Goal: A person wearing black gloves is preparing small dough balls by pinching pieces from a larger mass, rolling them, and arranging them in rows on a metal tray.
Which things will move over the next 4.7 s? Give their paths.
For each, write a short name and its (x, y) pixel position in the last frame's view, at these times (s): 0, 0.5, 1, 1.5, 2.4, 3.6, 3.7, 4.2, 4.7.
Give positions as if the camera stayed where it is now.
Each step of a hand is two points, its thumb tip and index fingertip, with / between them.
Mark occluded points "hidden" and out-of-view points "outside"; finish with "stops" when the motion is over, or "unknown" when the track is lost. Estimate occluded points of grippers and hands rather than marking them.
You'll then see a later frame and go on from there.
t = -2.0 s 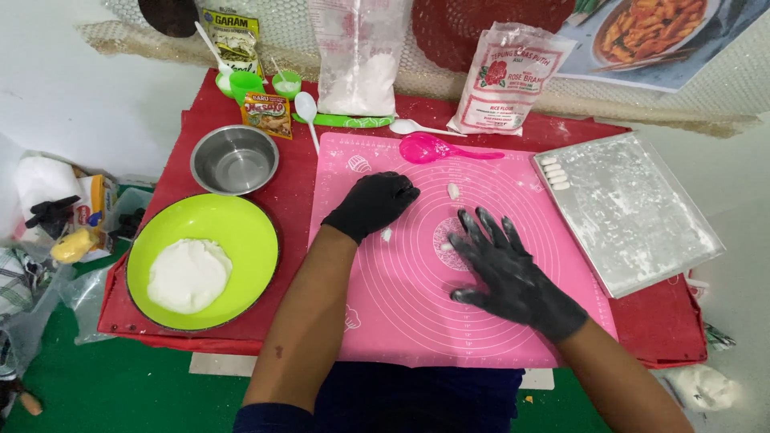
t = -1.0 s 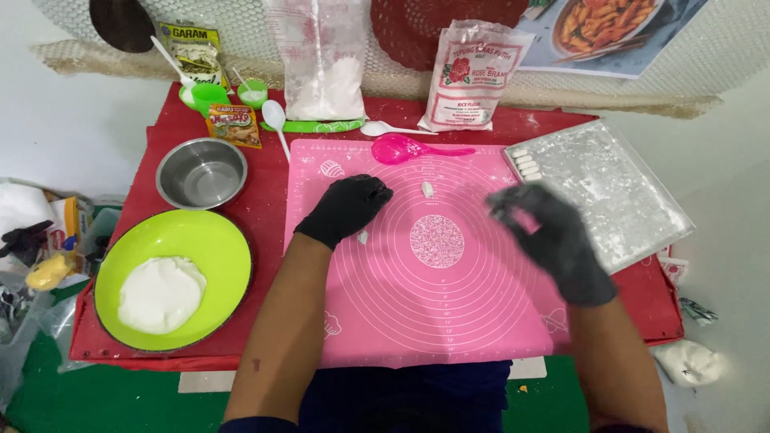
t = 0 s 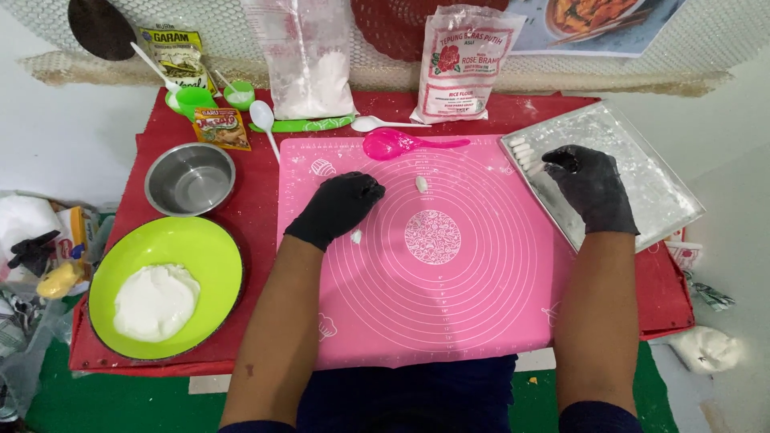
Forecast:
rolled white dough piece: (535, 168) (532, 171) (533, 172) (527, 212) stops
small white dough lump: (421, 183) (421, 183) (421, 183) (421, 183) (421, 183) (421, 183) (421, 183) (411, 180) (409, 205)
floured metal tray: (604, 178) (604, 178) (604, 178) (604, 178) (604, 180) (590, 213) stops
right hand: (553, 167)/(547, 157) (549, 166)/(546, 156) (548, 168)/(549, 160) (553, 166)/(555, 157) (547, 168)/(549, 161) (520, 238)/(530, 226) (519, 230)/(524, 207) (412, 201)/(403, 189) (406, 209)/(404, 201)

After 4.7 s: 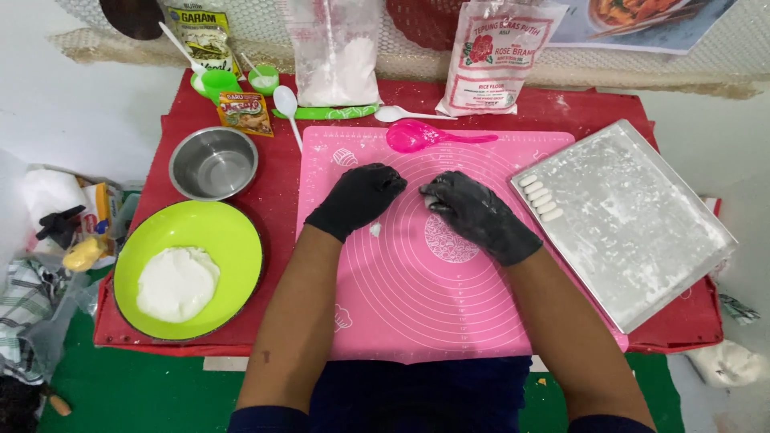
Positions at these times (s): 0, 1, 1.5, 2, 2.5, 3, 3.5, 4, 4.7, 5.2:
left hand: (409, 182)/(398, 187) (420, 204)/(422, 187) (420, 198)/(419, 191) (418, 201)/(420, 193) (423, 203)/(429, 193) (428, 215)/(428, 197) (421, 189)/(430, 186) (417, 194)/(423, 187) (408, 174)/(415, 184) (419, 195)/(422, 185)
right hand: (427, 204)/(426, 197) (420, 201)/(417, 183) (419, 204)/(411, 183) (416, 208)/(416, 192) (416, 204)/(421, 190) (413, 203)/(414, 192) (434, 209)/(433, 195) (420, 202)/(427, 183) (429, 201)/(425, 187) (416, 207)/(421, 186)

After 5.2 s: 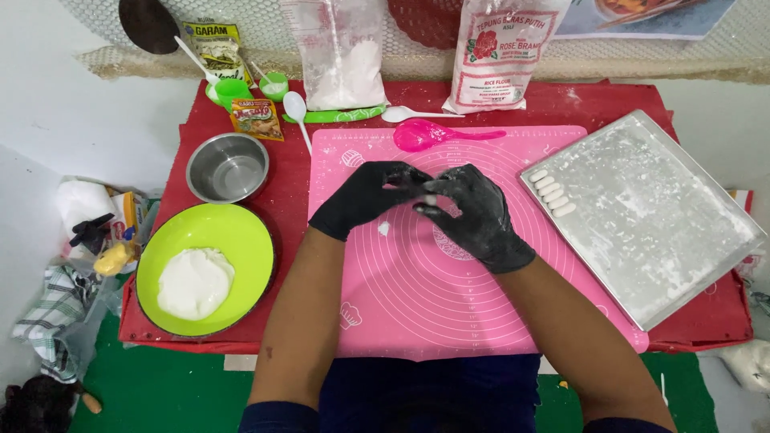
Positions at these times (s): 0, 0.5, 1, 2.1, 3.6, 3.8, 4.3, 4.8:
small white dough lump: (430, 200) (415, 217) (402, 233) (384, 222) (389, 233) (410, 218) (421, 219) (417, 228)
left hand: (424, 193)/(427, 183) (397, 173)/(389, 178) stops
right hand: (421, 205)/(425, 183) (403, 249)/(404, 245) (400, 237)/(396, 228) (388, 228)/(382, 217) (389, 240)/(383, 229) (400, 229)/(401, 215) (419, 224)/(416, 217) (418, 238)/(415, 236)

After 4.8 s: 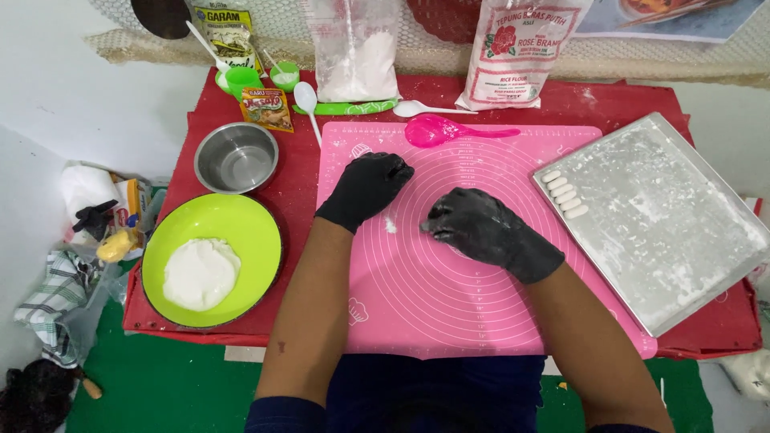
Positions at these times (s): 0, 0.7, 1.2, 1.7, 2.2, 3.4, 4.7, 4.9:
small white dough lump: (427, 226) (437, 209) (439, 212) hidden hidden (444, 215) (436, 203) (475, 194)
left hand: (409, 171)/(400, 173) (408, 169)/(400, 173) (417, 168)/(409, 167) (436, 205)/(440, 194) (440, 214)/(445, 196) (410, 151)/(421, 146) (402, 167)/(393, 172) (402, 167)/(394, 171)
right hand: (428, 236)/(425, 234) (441, 217)/(439, 212) (437, 222)/(435, 205) (429, 210)/(429, 185) (426, 208)/(421, 193) (430, 221)/(431, 208) (431, 213)/(420, 194) (465, 201)/(470, 188)

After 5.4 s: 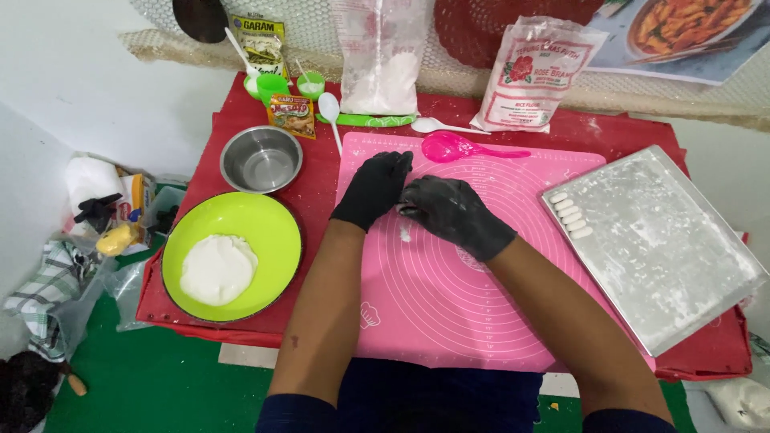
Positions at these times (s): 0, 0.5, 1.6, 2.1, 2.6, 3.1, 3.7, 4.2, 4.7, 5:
small white dough lump: (402, 207) hidden (405, 220) (419, 209) (426, 229) hidden hidden hidden hidden hidden
left hand: (409, 159)/(405, 167) (409, 160)/(405, 166) (410, 163)/(403, 172) (414, 163)/(404, 176) (413, 164)/(403, 175) (410, 157)/(402, 171) (392, 171)/(388, 156) (392, 167)/(390, 147) stops
right hand: (401, 213)/(407, 204) (400, 216)/(396, 216) (409, 223)/(404, 219) (422, 215)/(423, 210) (419, 237)/(418, 227) (403, 207)/(401, 200) (385, 198)/(383, 191) (383, 206)/(382, 200) (388, 209)/(384, 205) (375, 218)/(374, 213)

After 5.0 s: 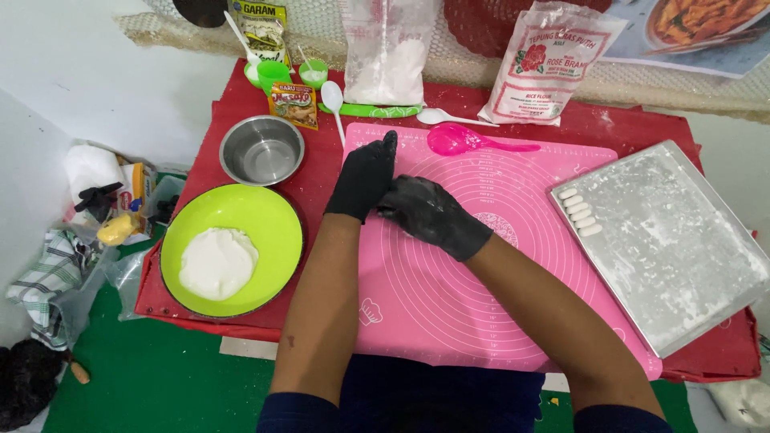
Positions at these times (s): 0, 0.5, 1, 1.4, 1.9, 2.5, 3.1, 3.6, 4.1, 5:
left hand: (391, 159)/(395, 134) (391, 164)/(389, 136) (393, 163)/(388, 134) (387, 154)/(387, 133) (380, 146)/(379, 121) (381, 147)/(380, 124) (384, 150)/(386, 127) (386, 150)/(388, 129) (401, 139)/(392, 134) (405, 142)/(395, 144)
right hand: (378, 214)/(378, 208) (380, 201)/(377, 185) (372, 219)/(372, 220) (406, 165)/(405, 161) (371, 195)/(375, 186) (395, 179)/(396, 175) (414, 174)/(413, 172) (431, 192)/(431, 187) (450, 225)/(455, 217) (397, 300)/(394, 297)

